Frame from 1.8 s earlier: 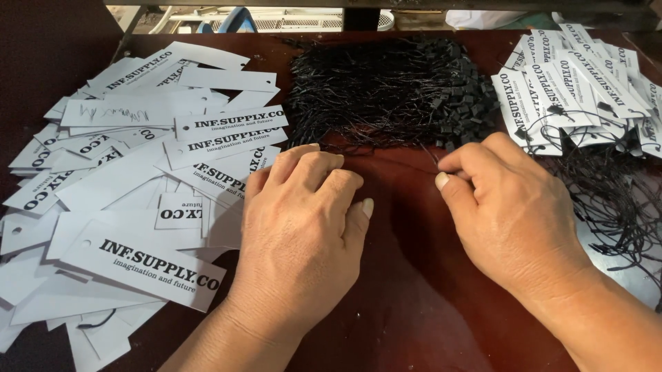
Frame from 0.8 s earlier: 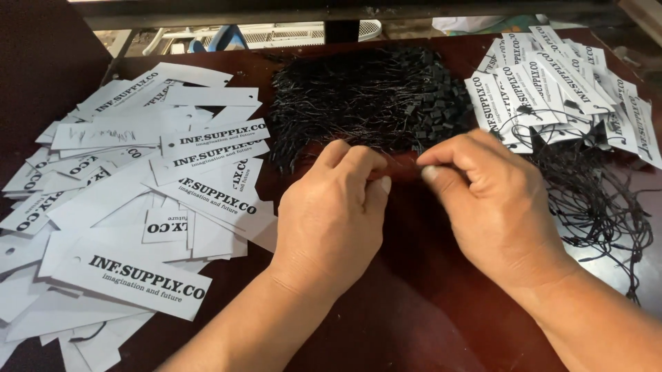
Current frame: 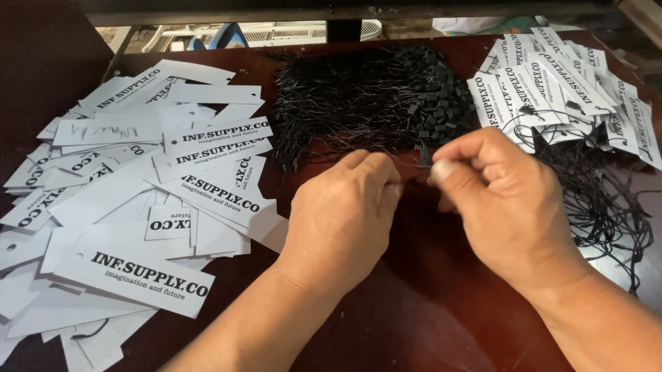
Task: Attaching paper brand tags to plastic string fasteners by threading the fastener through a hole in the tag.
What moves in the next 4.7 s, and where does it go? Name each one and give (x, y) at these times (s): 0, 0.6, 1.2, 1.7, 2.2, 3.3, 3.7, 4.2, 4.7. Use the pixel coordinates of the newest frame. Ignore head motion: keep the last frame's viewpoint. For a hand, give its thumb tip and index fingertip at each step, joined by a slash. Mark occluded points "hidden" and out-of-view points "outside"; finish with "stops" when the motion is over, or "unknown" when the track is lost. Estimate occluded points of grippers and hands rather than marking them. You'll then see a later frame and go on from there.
white paper brand tag: (217, 135) (217, 135) (217, 135) (217, 135) (217, 135) (220, 141) (219, 136) (192, 130) (195, 126)
white paper brand tag: (213, 156) (213, 156) (213, 156) (213, 156) (213, 156) (213, 156) (233, 210) (264, 251) (264, 251)
black string fastener: (424, 176) (462, 163) (411, 179) (432, 166) (407, 197) (421, 202) stops
left hand: (393, 185)/(390, 188) (383, 177)/(381, 182) (397, 174)/(395, 183) (339, 157)/(347, 157) (397, 194)/(405, 159) (223, 155)/(186, 152) (200, 128)/(196, 141) (140, 133)/(158, 128) (149, 125)/(140, 128)
right hand: (439, 169)/(439, 169) (485, 138)/(476, 138) (425, 185)/(413, 179) (472, 157)/(449, 167) (403, 205)/(410, 202) (423, 184)/(424, 189) stops

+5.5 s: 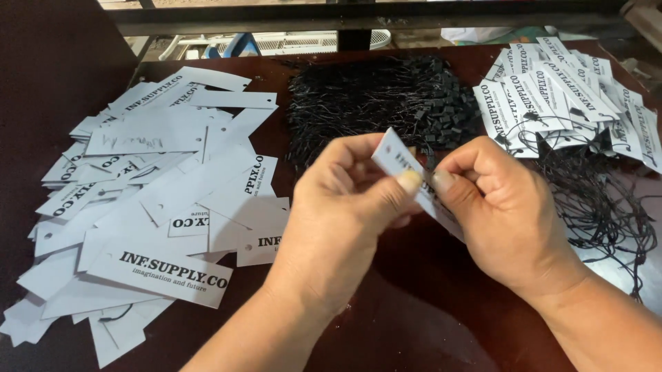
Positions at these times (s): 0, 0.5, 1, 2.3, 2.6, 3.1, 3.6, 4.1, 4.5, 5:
white paper brand tag: (416, 181) (420, 225) (425, 247) (494, 241) (513, 144) (614, 90) (631, 101) (599, 108) (604, 111) (604, 111)
black string fastener: (434, 181) (435, 181) (433, 185) (414, 187) (417, 188) (505, 169) (609, 193) (626, 171) hidden hidden
left hand: (418, 175)/(399, 146) (419, 182)/(441, 179) (421, 190)/(439, 184) (406, 194)/(399, 205) (380, 190)/(384, 194) (439, 240)/(426, 250) (454, 253)/(435, 274) (437, 242)/(435, 250) (353, 186)/(354, 192) (365, 195)/(357, 204)
right hand: (438, 175)/(444, 185) (438, 173)/(439, 180) (434, 189)/(432, 198) (431, 219)/(421, 163) (450, 169)/(441, 179) (555, 140)/(553, 151) (618, 133)/(620, 133) (655, 123)/outside (480, 166)/(468, 152) (446, 181)/(441, 164)

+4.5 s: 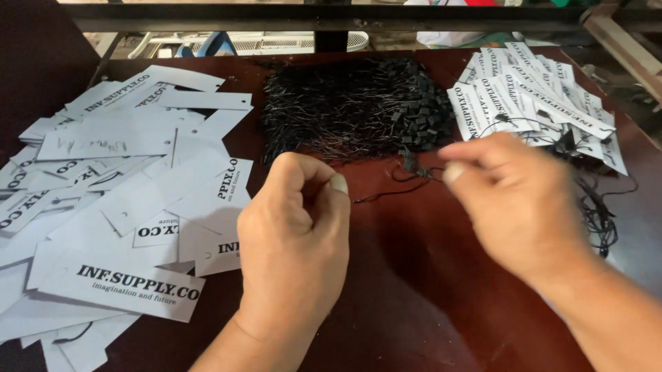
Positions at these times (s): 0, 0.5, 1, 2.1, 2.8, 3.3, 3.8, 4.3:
white paper brand tag: (221, 253) (221, 253) (221, 253) (221, 253) (221, 253) (221, 253) (292, 239) (245, 236)
black string fastener: (397, 190) (397, 190) (399, 191) (458, 179) (383, 192) (382, 204) (406, 222) (406, 226)
left hand: (330, 189)/(330, 196) (343, 199)/(334, 207) (345, 200)/(337, 212) (334, 171)/(340, 182) (356, 203)/(362, 179) (380, 204)/(378, 148) (303, 222)/(266, 217) (263, 229)/(235, 228)
right hand: (455, 167)/(443, 153) (423, 183)/(417, 165) (426, 183)/(427, 196) (490, 162)/(481, 153) (399, 208)/(387, 178) (366, 222)/(376, 244) (404, 187)/(404, 200) (398, 190)/(401, 203)

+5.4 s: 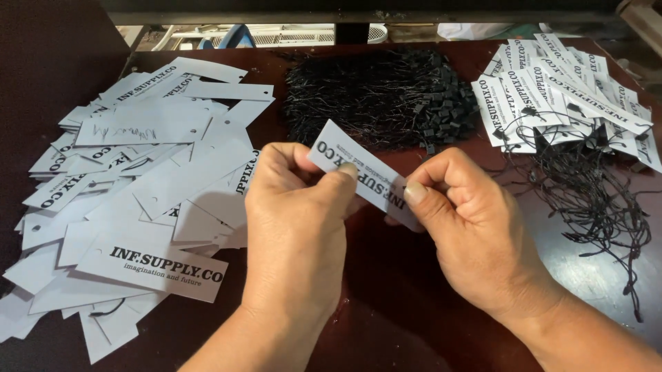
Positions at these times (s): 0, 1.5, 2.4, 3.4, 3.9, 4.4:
white paper brand tag: (369, 176) (416, 180) (401, 226) (408, 293) (425, 308) (398, 198)
black string fastener: (412, 196) (430, 170) (408, 179) (378, 233) (406, 223) (417, 188)
left hand: (347, 165)/(313, 170) (409, 203)/(432, 202) (372, 165)/(371, 181) (314, 139)/(305, 149) (393, 201)/(392, 189) (369, 164)/(360, 183)
right hand: (406, 187)/(408, 198) (432, 173)/(431, 186) (417, 196)/(407, 190) (367, 253)/(375, 221) (433, 237)/(414, 230) (417, 193)/(423, 194)

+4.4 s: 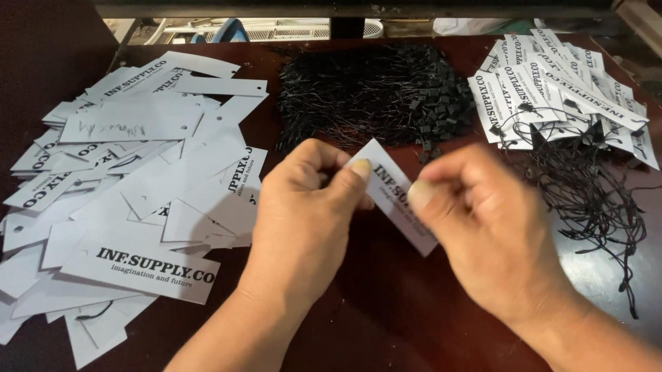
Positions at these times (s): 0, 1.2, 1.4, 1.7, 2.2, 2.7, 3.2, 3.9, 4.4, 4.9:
white paper brand tag: (395, 196) (504, 167) (523, 173) (563, 114) (559, 101) stops
black string fastener: (414, 186) (464, 166) (474, 192) (521, 198) hidden hidden hidden hidden hidden hidden
black string fastener: hidden hidden hidden hidden hidden hidden hidden (421, 160) (429, 162) (479, 166)
left hand: (365, 161)/(356, 181) (385, 200)/(391, 189) (420, 224)/(430, 200) (419, 209)/(418, 185) (336, 171)/(342, 165) (328, 179)/(334, 181) (329, 179)/(337, 189) (333, 185)/(339, 191) (405, 198)/(410, 142) (384, 150)/(390, 156)
right hand: (414, 191)/(420, 192) (543, 152)/(534, 141) (556, 137)/(531, 140) (584, 62)/(557, 79) (405, 164)/(397, 136) (470, 128)/(460, 117) (439, 167)/(428, 147) (430, 175)/(430, 180) (441, 160)/(449, 164) (494, 137)/(485, 131)

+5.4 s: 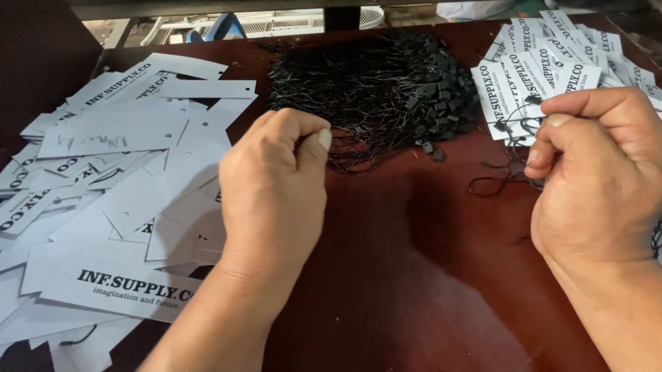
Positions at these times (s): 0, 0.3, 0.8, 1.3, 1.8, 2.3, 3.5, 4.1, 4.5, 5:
white paper brand tag: (165, 190) (165, 190) (165, 190) (165, 190) (171, 192) (242, 166) (385, 223) (414, 262) (415, 274) (434, 309)
black string fastener: (502, 178) (491, 177) (418, 193) (408, 202) (391, 210) (409, 205) (425, 191) (427, 187) (430, 193) (426, 204)
left hand: (317, 136)/(326, 138) (315, 135)/(327, 146) (413, 177)/(408, 125) (292, 157)/(271, 121) (203, 195)/(158, 186) (245, 149)/(270, 188) (375, 168)/(357, 115) (431, 204)/(434, 189) (435, 215)/(436, 196) (409, 205)/(404, 228)
right hand: (552, 126)/(555, 113) (514, 141)/(495, 129) (400, 211)/(407, 222) (408, 197)/(412, 209) (406, 200)/(411, 209) (413, 196)/(416, 205) (424, 178)/(429, 195) (428, 186)/(435, 192) (429, 190)/(427, 201) (426, 206)/(419, 214)

